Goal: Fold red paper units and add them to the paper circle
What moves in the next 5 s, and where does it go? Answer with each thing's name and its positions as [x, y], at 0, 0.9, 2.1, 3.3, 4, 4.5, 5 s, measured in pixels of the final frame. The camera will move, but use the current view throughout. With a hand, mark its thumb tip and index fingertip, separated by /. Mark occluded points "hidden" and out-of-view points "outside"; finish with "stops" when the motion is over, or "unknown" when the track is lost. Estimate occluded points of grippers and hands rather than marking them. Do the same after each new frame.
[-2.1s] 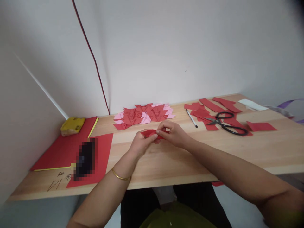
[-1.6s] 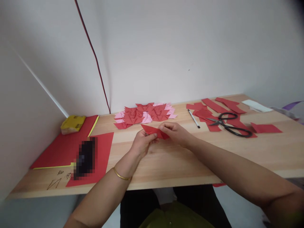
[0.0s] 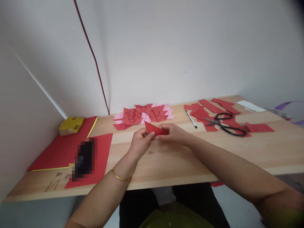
left hand: [155, 133]/[155, 132] [160, 137]/[159, 135] [158, 134]/[156, 133] [153, 131]/[151, 130] [157, 133]/[154, 132] [153, 131]/[152, 131] [156, 133]/[155, 132]
right hand: [157, 138]/[159, 137] [161, 138]/[162, 138] [160, 137]/[160, 135] [164, 128]/[162, 126] [158, 135]/[155, 135] [159, 134]/[155, 136] [157, 132]/[158, 137]

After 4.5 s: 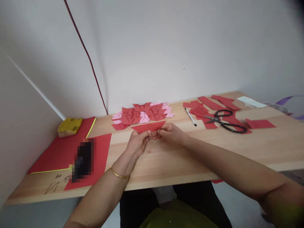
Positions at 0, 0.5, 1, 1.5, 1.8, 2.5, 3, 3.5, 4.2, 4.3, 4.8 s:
left hand: [151, 131]/[151, 130] [155, 133]/[154, 131] [150, 134]/[149, 135] [155, 133]/[154, 133] [152, 131]/[149, 133] [153, 131]/[151, 129] [156, 134]/[156, 132] [156, 133]/[156, 132] stops
right hand: [157, 133]/[154, 135] [155, 131]/[157, 136] [155, 131]/[158, 137] [157, 130]/[160, 135] [157, 128]/[158, 131] [160, 128]/[160, 128] [158, 132]/[158, 132] stops

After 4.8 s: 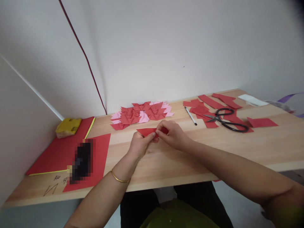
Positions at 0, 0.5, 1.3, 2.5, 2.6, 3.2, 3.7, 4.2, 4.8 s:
red folded paper unit: [151, 131] [151, 131] [152, 131] [162, 137] [161, 137] stops
left hand: [156, 133]/[157, 134] [156, 134]/[157, 133] [157, 133]/[156, 133] [160, 144]/[162, 146] unknown
right hand: [158, 131]/[160, 134] [158, 131]/[160, 133] [157, 130]/[159, 132] [166, 129]/[164, 129] [165, 134]/[165, 135] [167, 140]/[167, 141] [169, 140]/[168, 141] [169, 140]/[170, 141] [162, 140]/[164, 138]

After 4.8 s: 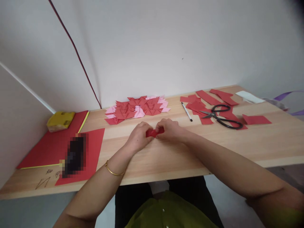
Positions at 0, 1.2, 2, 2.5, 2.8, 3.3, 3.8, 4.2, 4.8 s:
red folded paper unit: [153, 132] [152, 126] [152, 127] stops
left hand: [152, 137]/[154, 131] [149, 130]/[151, 132] [151, 135]/[153, 137] [150, 134]/[150, 137] [151, 134]/[151, 137] [151, 135]/[149, 137] [150, 135]/[147, 133] [146, 134]/[146, 131] [146, 129]/[146, 125]

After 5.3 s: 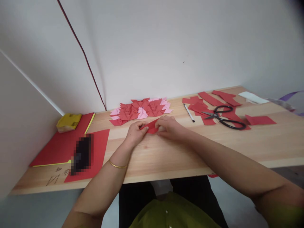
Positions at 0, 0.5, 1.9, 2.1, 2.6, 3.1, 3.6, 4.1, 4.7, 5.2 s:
red folded paper unit: [152, 127] [151, 119] [147, 128] [147, 127] [147, 128] [149, 130] [148, 129] [146, 130] [149, 131] [150, 126]
left hand: [149, 128]/[150, 126] [147, 123]/[145, 123] [156, 128]/[154, 127] [156, 127]/[154, 127] [158, 128]/[155, 129] [158, 131]/[156, 130] [158, 129]/[156, 130] [154, 130]/[152, 130] [154, 134]/[154, 133] [147, 125]/[149, 121]
right hand: [159, 132]/[157, 130] [156, 125]/[157, 127] [155, 129]/[156, 131] [155, 129]/[156, 132] [156, 130]/[158, 132] [156, 129]/[159, 132] [156, 130]/[159, 130] [158, 128]/[154, 124] [157, 132]/[156, 134] [157, 126]/[157, 128]

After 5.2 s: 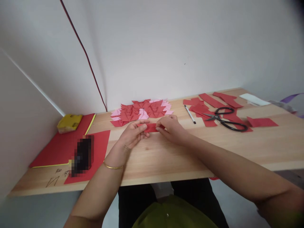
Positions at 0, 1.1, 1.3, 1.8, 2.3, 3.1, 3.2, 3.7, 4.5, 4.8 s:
left hand: [149, 126]/[150, 122] [156, 128]/[155, 126] [156, 128]/[155, 126] [155, 128]/[154, 127] [155, 128]/[153, 128] [155, 129]/[155, 128] [156, 129]/[155, 128] [157, 129]/[156, 128] [153, 124]/[154, 129] [147, 121]/[146, 118]

